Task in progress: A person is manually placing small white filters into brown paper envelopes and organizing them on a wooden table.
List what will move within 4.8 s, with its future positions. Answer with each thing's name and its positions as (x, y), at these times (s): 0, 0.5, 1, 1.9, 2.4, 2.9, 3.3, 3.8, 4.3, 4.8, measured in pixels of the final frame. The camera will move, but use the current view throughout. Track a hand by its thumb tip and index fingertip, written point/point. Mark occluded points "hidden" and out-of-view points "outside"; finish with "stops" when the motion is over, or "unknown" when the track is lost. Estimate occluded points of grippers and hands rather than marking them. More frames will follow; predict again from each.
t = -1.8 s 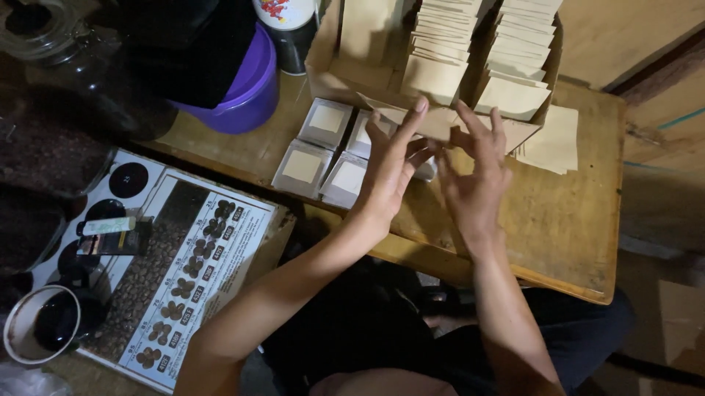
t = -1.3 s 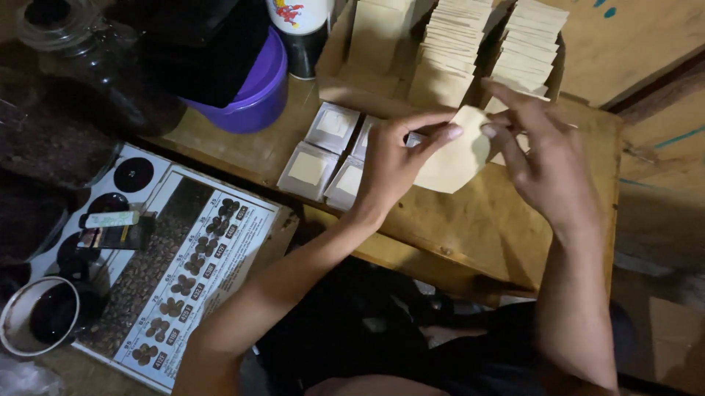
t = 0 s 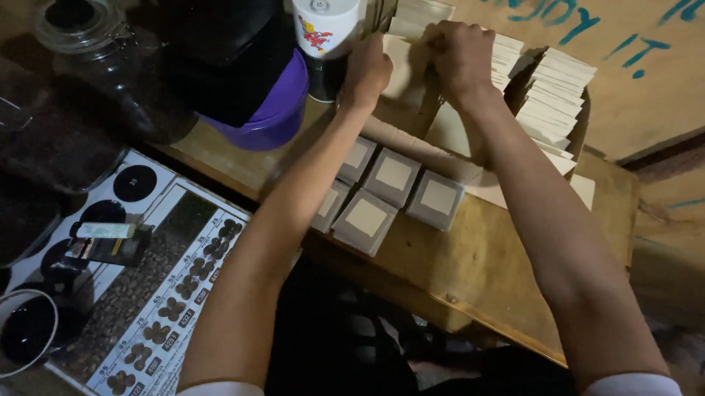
brown paper envelope: (582, 191) (582, 191) (582, 191) (571, 206) (661, 182) (512, 200) (493, 194) (488, 199) (488, 195) (508, 203)
left hand: (381, 53)/(382, 50) (375, 59)/(382, 56) (378, 69)/(388, 44) (461, 159)/(467, 150) (494, 191)/(494, 179) (503, 207)/(499, 190) (476, 196)/(468, 192) (479, 200)/(470, 195) (479, 189)/(468, 196) (489, 201)/(468, 210)
right hand: (439, 51)/(424, 48) (447, 57)/(427, 39) (505, 20)/(506, 51) (584, 208)/(605, 209) (672, 195)/(679, 186) (512, 222)/(526, 190) (531, 201)/(551, 178) (521, 202)/(544, 196) (521, 210)/(523, 214) (539, 207)/(545, 223)

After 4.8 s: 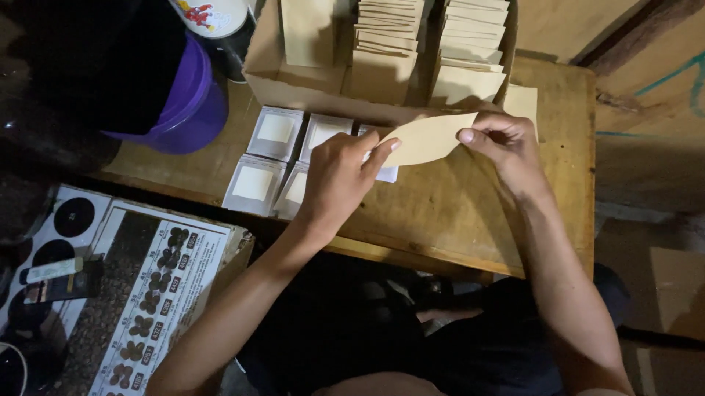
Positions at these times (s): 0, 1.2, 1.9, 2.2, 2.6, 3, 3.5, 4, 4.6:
brown paper envelope: (424, 139) (422, 137) (423, 138) (438, 115) (381, 130) (328, 107) (313, 105) (310, 105) (346, 125)
small white filter: (387, 173) (387, 173) (387, 173) (387, 173) (387, 173) (387, 173) (372, 154) (399, 155) (414, 155)
left hand: (391, 142)/(375, 157) (386, 133)/(364, 160) (375, 130)/(383, 128) (346, 104)/(364, 101) (376, 135)/(330, 85) (336, 120)/(271, 80) (318, 114)/(268, 67) (306, 109)/(264, 87) (326, 114)/(309, 107)
right hand: (449, 134)/(461, 149) (466, 129)/(459, 122) (471, 132)/(456, 121) (482, 129)/(463, 115) (388, 184)/(387, 137) (410, 158)/(405, 153) (370, 170)/(399, 151) (410, 173)/(416, 169) (417, 157)/(432, 162)

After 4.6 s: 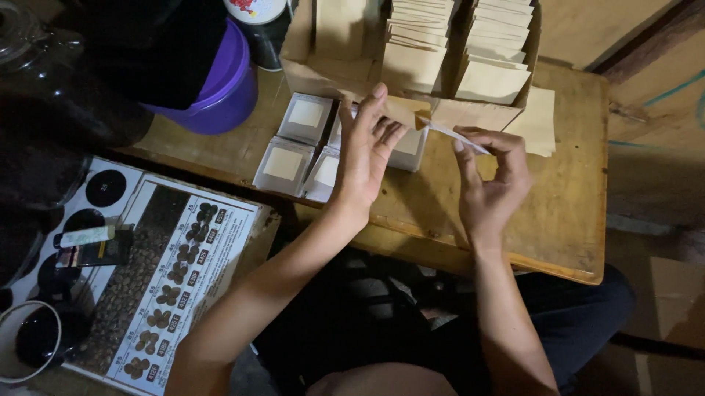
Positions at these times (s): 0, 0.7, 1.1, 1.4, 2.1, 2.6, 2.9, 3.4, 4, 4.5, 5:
brown paper envelope: (386, 108) (391, 114) (410, 110) (442, 123) (390, 80) outside (337, 13) (337, 15) (339, 14) (336, 15) (340, 19)
left hand: (378, 92)/(347, 92) (400, 99)/(349, 95) (400, 105)/(368, 106) (415, 117)/(415, 93) (360, 61)/(362, 55) outside (304, 8)/outside (304, 12)/(310, 7) (305, 14)/(311, 11) (307, 17)/(314, 16) (355, 34)/(359, 13)
right hand: (456, 138)/(470, 142) (441, 138)/(459, 132) (433, 134)/(457, 109) (476, 99)/(481, 71) (428, 52)/(430, 50) outside outside outside outside outside outside/(557, 7)

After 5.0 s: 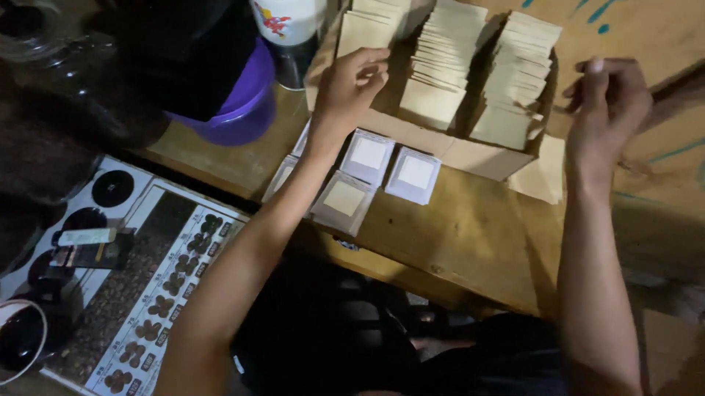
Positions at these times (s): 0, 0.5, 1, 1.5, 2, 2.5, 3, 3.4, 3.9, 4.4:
brown paper envelope: (543, 173) (543, 173) (559, 171) (682, 134) (586, 138) (453, 161) (452, 157) (449, 156) (455, 160) (456, 168)
left hand: (384, 73)/(390, 53) (402, 112)/(403, 94) (400, 121)/(403, 100) (403, 125)/(403, 104) (439, 133)/(443, 110) (418, 161)/(390, 179) (409, 151)/(393, 175) (402, 152)/(388, 176) (407, 159)/(396, 175) (416, 178)/(414, 169)
right hand: (598, 59)/(584, 73) (543, 164)/(572, 163) (552, 168)/(582, 163) (659, 143)/(678, 150) (556, 139)/(587, 132) (472, 147)/(485, 135) (470, 162)/(488, 133) (464, 165)/(481, 148) (464, 168)/(474, 166) (460, 175)/(474, 173)

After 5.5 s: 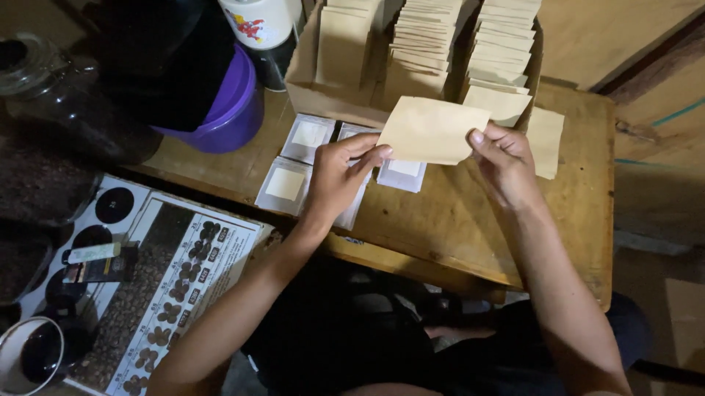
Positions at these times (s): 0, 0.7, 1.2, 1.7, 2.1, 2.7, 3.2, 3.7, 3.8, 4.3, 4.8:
brown paper envelope: (432, 131) (378, 149) (344, 131) (343, 132) (341, 129) (342, 129) (358, 140) (360, 144) (365, 148) (374, 155) (406, 157)
small white filter: (402, 173) (402, 173) (402, 173) (409, 166) (419, 174) (429, 146) (435, 151) (430, 161) (432, 167) (424, 176) hidden
left hand: (389, 151)/(395, 138) (407, 159)/(357, 101) (365, 135)/(317, 118) (362, 129)/(298, 100) (358, 126)/(297, 99) (341, 120)/(296, 103) (358, 133)/(320, 120) (376, 145)/(321, 119) (383, 148)/(323, 118) (385, 149)/(328, 129) (402, 154)/(341, 120)
right hand: (470, 135)/(454, 124) (408, 189)/(403, 165) (415, 171)/(429, 166) (407, 183)/(429, 161) (427, 190)/(442, 165) (440, 157)/(440, 134) (427, 154)/(446, 146) (430, 163)/(432, 160) (426, 164)/(426, 161) (419, 174)/(426, 166) (428, 172)/(430, 159)

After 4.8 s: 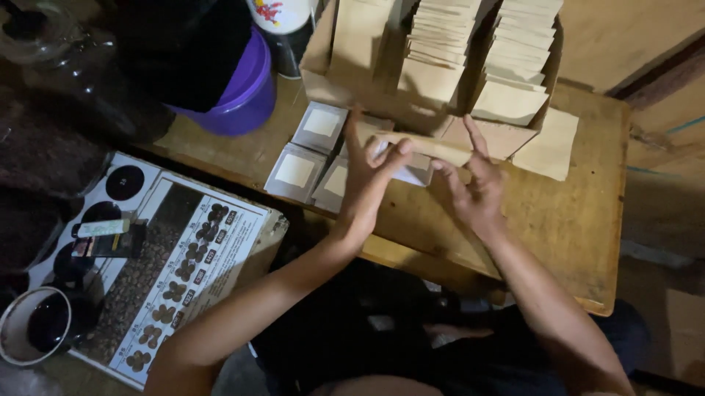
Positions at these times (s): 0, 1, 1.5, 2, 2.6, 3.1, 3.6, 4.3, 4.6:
brown paper envelope: (419, 145) (442, 155) (437, 164) (433, 145) (407, 52) (359, 24) (357, 34) (354, 43) (356, 42)
left hand: (416, 140)/(355, 106) (416, 157)/(421, 144) (424, 166)/(428, 159) (410, 145)/(406, 138) (364, 51)/(371, 29) (328, 26)/(340, 12) (332, 38)/(328, 17) (330, 44)/(334, 30) (335, 44)/(335, 18)
right hand: (439, 162)/(443, 149) (456, 157)/(471, 138) (468, 147)/(468, 146) (480, 130)/(487, 129) (448, 35)/(461, 45) (405, 1)/outside (382, 17)/(377, 6) (393, 5)/outside (377, 5)/outside

